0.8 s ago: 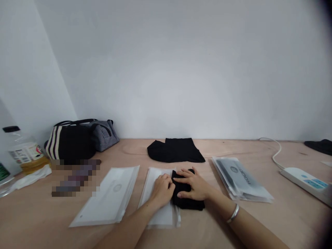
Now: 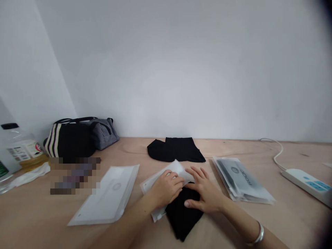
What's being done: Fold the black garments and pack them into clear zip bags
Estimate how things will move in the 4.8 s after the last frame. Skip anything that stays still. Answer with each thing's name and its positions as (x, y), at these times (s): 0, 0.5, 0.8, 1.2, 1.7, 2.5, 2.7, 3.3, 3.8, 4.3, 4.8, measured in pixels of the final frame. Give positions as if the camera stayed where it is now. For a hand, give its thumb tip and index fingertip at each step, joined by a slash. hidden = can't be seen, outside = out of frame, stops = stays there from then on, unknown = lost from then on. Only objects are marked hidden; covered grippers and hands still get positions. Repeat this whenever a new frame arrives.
black garment: (184, 210) (182, 208) (181, 206) (179, 202) (177, 196) (176, 192) (177, 190) (175, 185) (173, 185) (177, 189) (176, 188)
clear zip bag: (166, 187) (166, 188) (169, 186) (172, 184) (173, 185) (174, 187) (175, 187) (175, 185) (173, 184) (177, 188) (176, 186)
left hand: (181, 189)/(186, 188) (182, 216)/(183, 191) (179, 215)/(184, 191) (172, 204)/(179, 189) (167, 200)/(177, 188) (163, 197)/(174, 195) (163, 194)/(170, 193) (146, 198)/(150, 202) (146, 197)/(149, 203) (169, 193)/(173, 178) (173, 189)/(173, 175)
right hand: (187, 207)/(183, 187) (192, 225)/(179, 188) (187, 221)/(179, 186) (187, 216)/(181, 185) (190, 202)/(182, 186) (192, 195)/(187, 196) (195, 191)/(191, 192) (152, 202)/(153, 200) (187, 203)/(189, 207) (184, 198)/(179, 180) (176, 202)/(173, 177)

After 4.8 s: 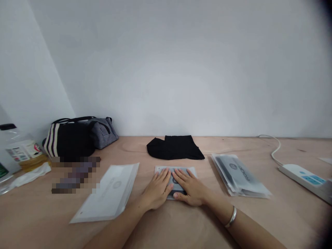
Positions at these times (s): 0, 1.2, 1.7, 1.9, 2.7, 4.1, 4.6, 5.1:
black garment: (176, 184) (240, 173) (239, 169) stops
clear zip bag: (176, 183) (240, 171) (240, 168) stops
black garment: (175, 148) (175, 148) (175, 148) (176, 148) (173, 184) (177, 199) (176, 181) (174, 181)
left hand: (173, 185)/(172, 172) (146, 167)/(147, 166) (163, 159)/(163, 155) (160, 158)/(159, 154) (170, 187)/(167, 173) (143, 210)/(138, 217) (155, 165)/(155, 163) (162, 177)/(160, 168)
right hand: (176, 198)/(173, 174) (223, 164)/(224, 155) (189, 159)/(187, 157) (189, 156)/(188, 158) (183, 181)/(183, 168) unknown

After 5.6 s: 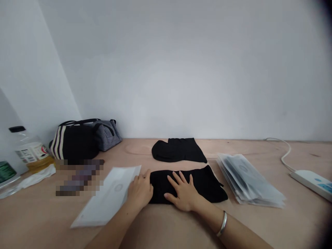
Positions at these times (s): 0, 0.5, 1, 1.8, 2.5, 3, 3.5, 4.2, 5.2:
black garment: (183, 186) (181, 184) (191, 184) (173, 184) (179, 183) (182, 187) (186, 199) (197, 194) (193, 191)
clear zip bag: (110, 195) (110, 195) (110, 195) (110, 195) (110, 195) (110, 195) (110, 195) (127, 192) (162, 192)
left hand: (149, 185)/(150, 171) (153, 173)/(147, 160) (186, 204)/(188, 185) (170, 212)/(155, 180) (174, 191)/(180, 183) (172, 198)/(178, 181) (172, 189)/(176, 183) (141, 180)/(140, 184) (176, 186)/(177, 191)
right hand: (165, 195)/(168, 176) (161, 189)/(165, 172) (205, 182)/(208, 168) (165, 178)/(170, 161) (191, 198)/(183, 185) (196, 186)/(188, 175) (189, 199)/(181, 189) (199, 226)/(186, 185) (185, 193)/(179, 179)

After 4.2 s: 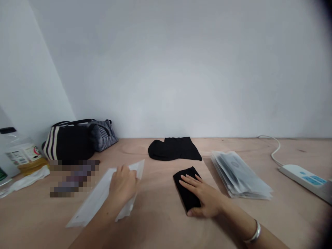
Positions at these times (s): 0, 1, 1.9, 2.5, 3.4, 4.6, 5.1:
black garment: (190, 190) (187, 187) (174, 204) (175, 197) (174, 188) (175, 186) (180, 189)
clear zip bag: (123, 190) (158, 189) (167, 180) (170, 181) (172, 184) (175, 184) (180, 187)
left hand: (137, 178)/(136, 182) (171, 184)/(172, 188) (173, 186)/(175, 189) (170, 205)/(175, 187) (165, 202)/(175, 195) (150, 199)/(150, 207) (167, 206)/(172, 185)
right hand: (192, 219)/(180, 182) (179, 190)/(174, 176) (176, 205)/(178, 191) (185, 211)/(176, 186) (189, 195)/(183, 195) (169, 205)/(172, 208) (195, 213)/(189, 190)

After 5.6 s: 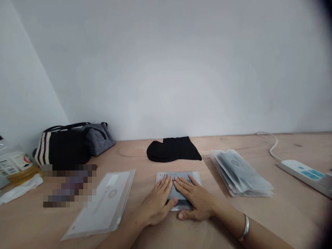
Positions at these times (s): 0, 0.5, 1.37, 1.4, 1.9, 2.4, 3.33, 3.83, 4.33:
black garment: (179, 192) (179, 193) (240, 168) (242, 167) (241, 164) stops
clear zip bag: (179, 190) (179, 192) (240, 166) (242, 165) stops
black garment: (174, 150) (174, 150) (174, 150) (174, 150) (174, 150) (170, 180) (174, 204) (175, 213) (175, 194)
left hand: (176, 199)/(174, 180) (166, 187)/(164, 180) (165, 185)/(166, 180) (166, 185)/(166, 180) (164, 167)/(165, 165) (154, 200)/(156, 195) (149, 246)/(155, 222) (135, 236)/(140, 243) (107, 163)/(97, 168)
right hand: (182, 220)/(174, 183) (185, 229)/(175, 187) unknown

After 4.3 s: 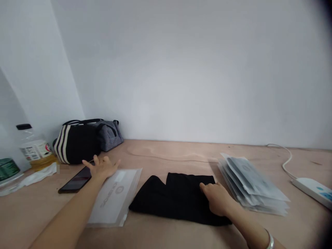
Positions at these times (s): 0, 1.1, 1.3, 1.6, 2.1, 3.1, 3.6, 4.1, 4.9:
black garment: (181, 199) (187, 196) (185, 201) (183, 188) (181, 188) (188, 192) (190, 193) (178, 189) (185, 195)
left hand: (117, 160)/(108, 163) (161, 200)/(160, 195) (159, 200)/(155, 196) (163, 175)/(164, 167) (172, 190)/(170, 178) (168, 181)/(171, 173) (178, 218)/(168, 178) (170, 220)/(156, 178) (183, 221)/(184, 190)
right hand: (213, 202)/(202, 191) (215, 197)/(209, 194) (215, 198)/(208, 195) (208, 175)/(203, 170) (184, 189)/(186, 176) (203, 185)/(203, 174) (208, 186)/(208, 172) (162, 197)/(157, 181) (195, 210)/(184, 192)

